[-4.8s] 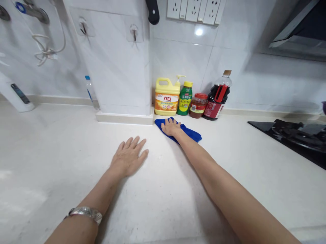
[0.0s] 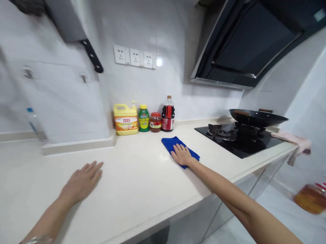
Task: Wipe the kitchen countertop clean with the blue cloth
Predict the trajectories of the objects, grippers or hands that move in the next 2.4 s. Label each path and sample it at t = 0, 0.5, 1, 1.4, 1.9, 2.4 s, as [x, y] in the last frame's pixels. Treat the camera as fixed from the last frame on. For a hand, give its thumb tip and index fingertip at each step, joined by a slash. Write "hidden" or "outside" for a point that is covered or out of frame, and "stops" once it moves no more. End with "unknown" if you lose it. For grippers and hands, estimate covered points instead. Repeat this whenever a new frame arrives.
blue cloth: [180, 151] [169, 169] [131, 185] [77, 202] outside outside
left hand: [98, 171]/[100, 163] [42, 231]/[59, 206] unknown
right hand: [172, 152]/[174, 146] [157, 173]/[159, 161] [111, 195]/[121, 180] [42, 224]/[66, 203] outside outside

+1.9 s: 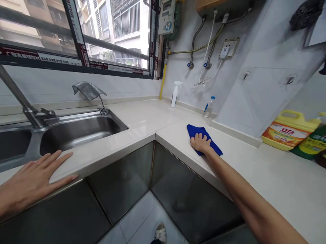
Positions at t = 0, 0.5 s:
blue cloth: [203, 140] [177, 129]
right hand: [192, 137]/[197, 135] [167, 127]/[172, 126]

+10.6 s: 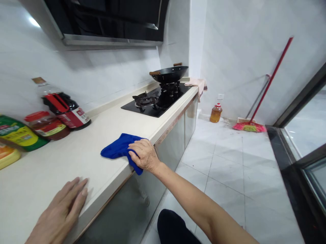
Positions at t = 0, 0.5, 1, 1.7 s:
blue cloth: [126, 149] [124, 152] [134, 142] [144, 123]
right hand: [128, 153]/[128, 149] [124, 157]/[126, 152] [128, 152]/[130, 139] [135, 128]/[138, 120]

